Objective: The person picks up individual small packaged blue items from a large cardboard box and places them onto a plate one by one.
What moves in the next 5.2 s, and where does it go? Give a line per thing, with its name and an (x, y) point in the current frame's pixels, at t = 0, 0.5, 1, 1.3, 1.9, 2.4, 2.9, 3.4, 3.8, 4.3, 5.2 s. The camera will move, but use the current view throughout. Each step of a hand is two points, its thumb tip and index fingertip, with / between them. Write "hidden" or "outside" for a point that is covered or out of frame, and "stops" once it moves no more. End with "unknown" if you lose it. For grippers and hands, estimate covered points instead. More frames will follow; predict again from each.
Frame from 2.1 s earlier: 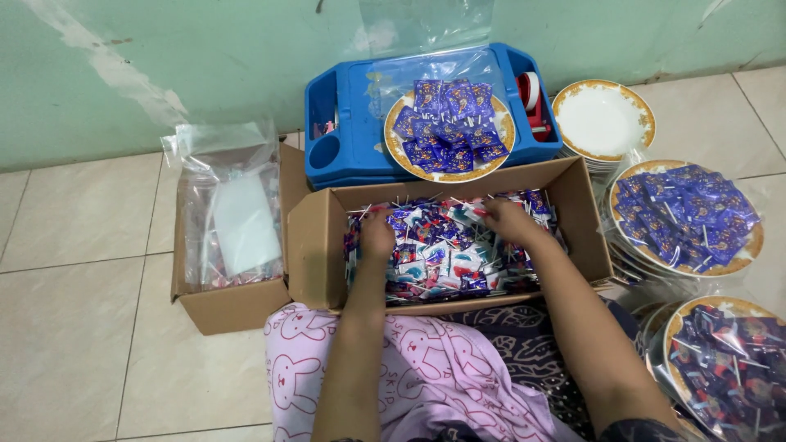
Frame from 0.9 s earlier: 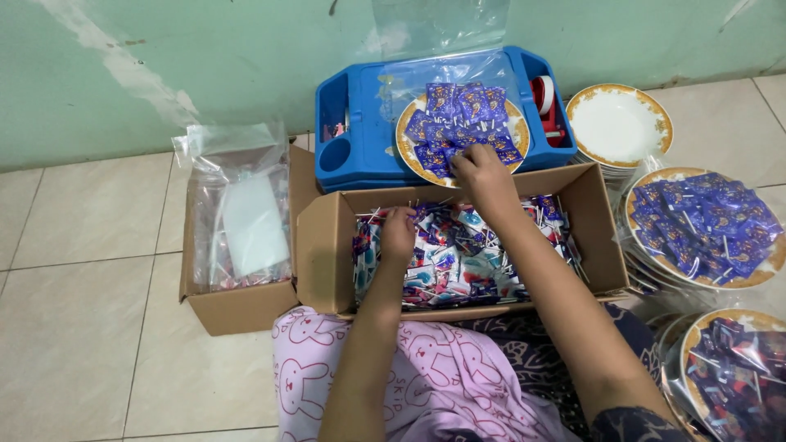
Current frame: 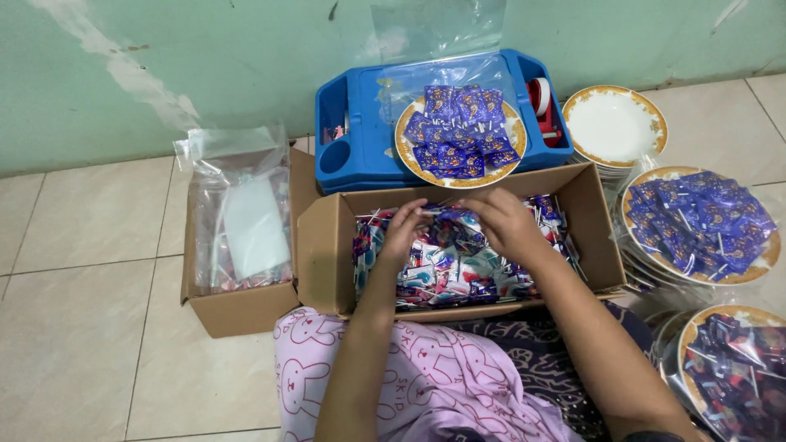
purple wrapped lollipop: (450, 212) (492, 170) (484, 165) (484, 164) (484, 164) (484, 164) hidden hidden hidden hidden hidden
purple wrapped lollipop: hidden hidden hidden hidden hidden (556, 200) (512, 147) (497, 144) stops
left hand: (419, 212)/(424, 200) (420, 213)/(422, 201) (421, 215)/(424, 203) (415, 226)/(421, 219) (423, 237)/(429, 231) (424, 237)/(432, 232) (427, 236)/(434, 231) (427, 238)/(434, 234) (427, 238)/(434, 233) (425, 240)/(432, 236) (449, 242)/(455, 236)
right hand: (473, 214)/(460, 203) (497, 175)/(494, 173) (489, 177)/(486, 171) (549, 185)/(547, 181) (545, 220)/(549, 220) (559, 207)/(556, 208) (534, 157)/(530, 155) (519, 139)/(520, 138) (564, 170)/(561, 170) (540, 228)/(536, 227) (522, 224)/(517, 214)

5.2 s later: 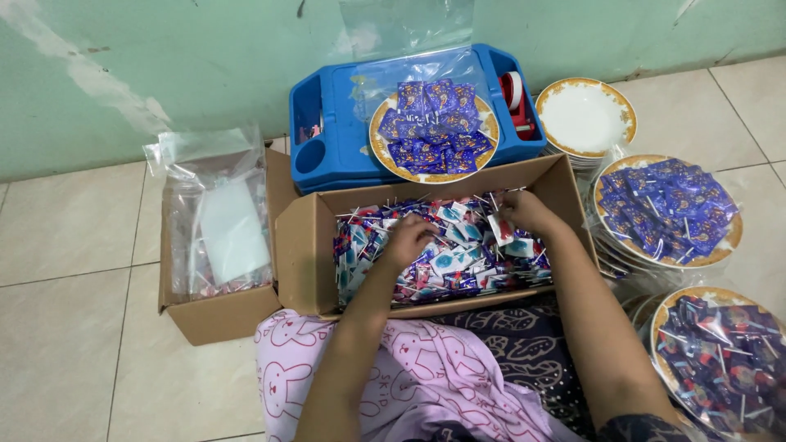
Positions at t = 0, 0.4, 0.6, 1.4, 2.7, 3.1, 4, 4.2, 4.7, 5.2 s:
purple wrapped lollipop: hidden (501, 222) (509, 224) (493, 175) (452, 121) (448, 114) (472, 118) stops
purple wrapped lollipop: hidden hidden hidden hidden (407, 147) (422, 156) (408, 128) stops
left hand: (430, 241)/(436, 235) (398, 232)/(410, 226) (421, 241)/(426, 235) (392, 252)/(392, 253) (392, 156)/(394, 152) (408, 162)/(411, 157) (382, 143)/(386, 128) (349, 183)/(346, 169) (373, 239)/(379, 234) (381, 242)/(382, 245)
right hand: (501, 220)/(496, 211) (499, 224)/(494, 220) (512, 231)/(508, 225) (520, 179)/(522, 172) (463, 122)/(463, 118) (461, 111)/(459, 109) (499, 124)/(497, 120) (552, 155)/(550, 153) (469, 226)/(463, 222) (479, 223)/(476, 222)

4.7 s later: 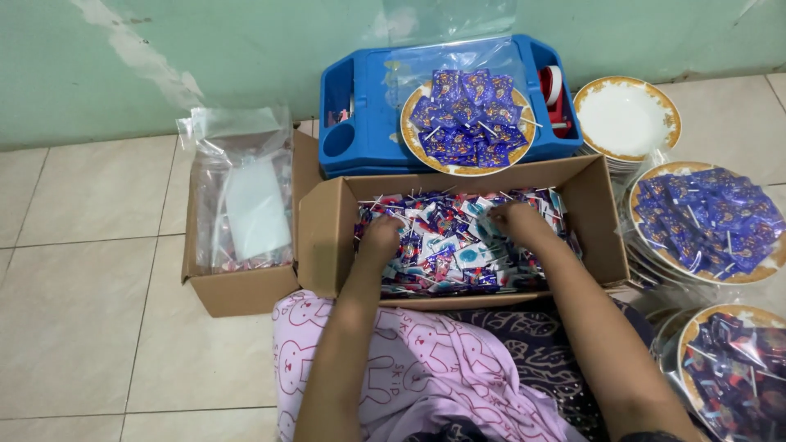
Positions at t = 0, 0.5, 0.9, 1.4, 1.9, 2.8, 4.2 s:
purple wrapped lollipop: hidden hidden hidden (403, 195) (386, 193) (391, 197) (416, 202)
purple wrapped lollipop: hidden hidden hidden hidden (420, 228) (441, 141) (441, 140)
left hand: (397, 228)/(404, 224) (406, 231)/(406, 235) (397, 237)/(393, 239) (395, 214)/(390, 211) (399, 212)/(393, 185) (395, 199)/(403, 192) (409, 211)/(400, 182)
right hand: (497, 221)/(491, 218) (508, 220)/(504, 218) (498, 223)/(494, 221) (413, 221)/(411, 221) (430, 238)/(426, 227) (449, 154)/(442, 142) (414, 208)/(418, 170)

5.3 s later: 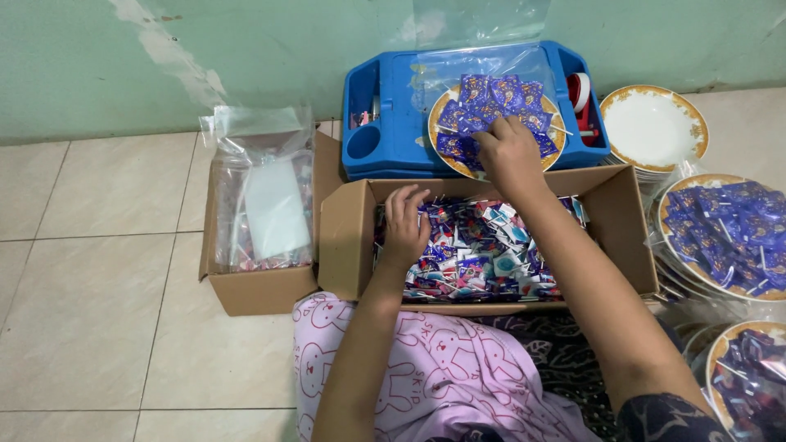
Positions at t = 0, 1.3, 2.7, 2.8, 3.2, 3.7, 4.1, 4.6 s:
gold-rimmed plate of purple lollipops: (497, 130) (502, 129) (484, 153) (487, 146) (491, 127) stops
purple wrapped lollipop: hidden hidden hidden hidden hidden hidden (500, 221) (458, 220)
purple wrapped lollipop: hidden hidden hidden hidden hidden hidden (416, 206) (446, 198)
left hand: (424, 213)/(428, 193) (470, 179)/(457, 145) (405, 150)/(402, 141) (400, 150)/(398, 142) (420, 213)/(421, 210) (439, 250)/(441, 240) (430, 212)/(425, 209) (445, 213)/(439, 209)
right hand: (484, 142)/(479, 139) (567, 114)/(571, 99) (559, 140)/(568, 129) (565, 140)/(574, 132) (555, 217)/(553, 206) (507, 234)/(498, 227) (510, 229)/(500, 223) (445, 247)/(453, 249)

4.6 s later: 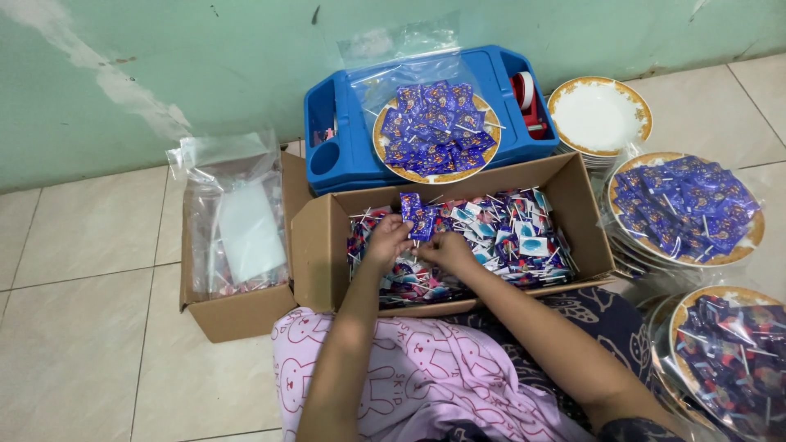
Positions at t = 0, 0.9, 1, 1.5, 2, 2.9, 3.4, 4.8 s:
purple wrapped lollipop: (422, 227) (473, 152) (473, 144) (464, 137) (468, 143) (468, 143) hidden hidden
purple wrapped lollipop: (410, 206) (401, 238) (401, 237) (400, 236) (403, 228) (432, 210) (477, 146) (462, 135)
left hand: (410, 221)/(406, 218) (395, 248)/(400, 237) (392, 246)/(398, 237) (398, 246)/(400, 238) (392, 235)/(398, 225) (405, 220)/(413, 225) (412, 222)/(409, 212) (409, 224)/(415, 214)
right hand: (414, 254)/(423, 256) (473, 170)/(473, 173) (475, 163)/(475, 168) (457, 158)/(459, 161) (446, 169)/(448, 167) (448, 213)/(442, 210) (489, 146)/(487, 147) (475, 145)/(461, 135)

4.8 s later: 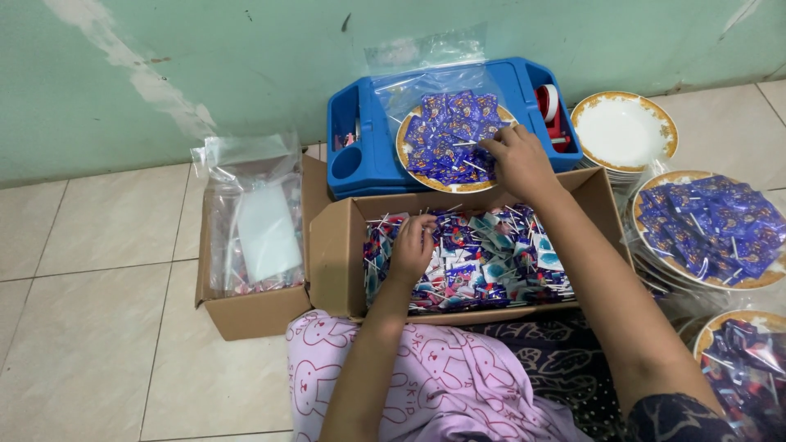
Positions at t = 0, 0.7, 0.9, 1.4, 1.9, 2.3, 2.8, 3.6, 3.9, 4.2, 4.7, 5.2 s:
purple wrapped lollipop: hidden hidden hidden hidden hidden (539, 238) (498, 214) (498, 158) (481, 158) (477, 159) stops
left hand: (428, 230)/(435, 220) (435, 263)/(436, 254) (434, 265)/(438, 259) (432, 265)/(437, 261) (433, 264)/(437, 261) (430, 264)/(434, 260) (434, 264)/(437, 259) (436, 265)/(438, 261) (436, 264)/(438, 260) (437, 262)/(439, 259) (431, 246)/(435, 242) (421, 261)/(429, 260)
right hand: (497, 154)/(484, 144) (577, 214)/(565, 204) (563, 228)/(555, 222) (565, 244)/(567, 246) (554, 240)/(555, 242) (548, 239)/(551, 241) (516, 230)/(519, 226) (514, 166)/(513, 161) (496, 170)/(496, 164) (490, 164)/(495, 161) (540, 177)/(531, 177) (479, 253)/(476, 253)

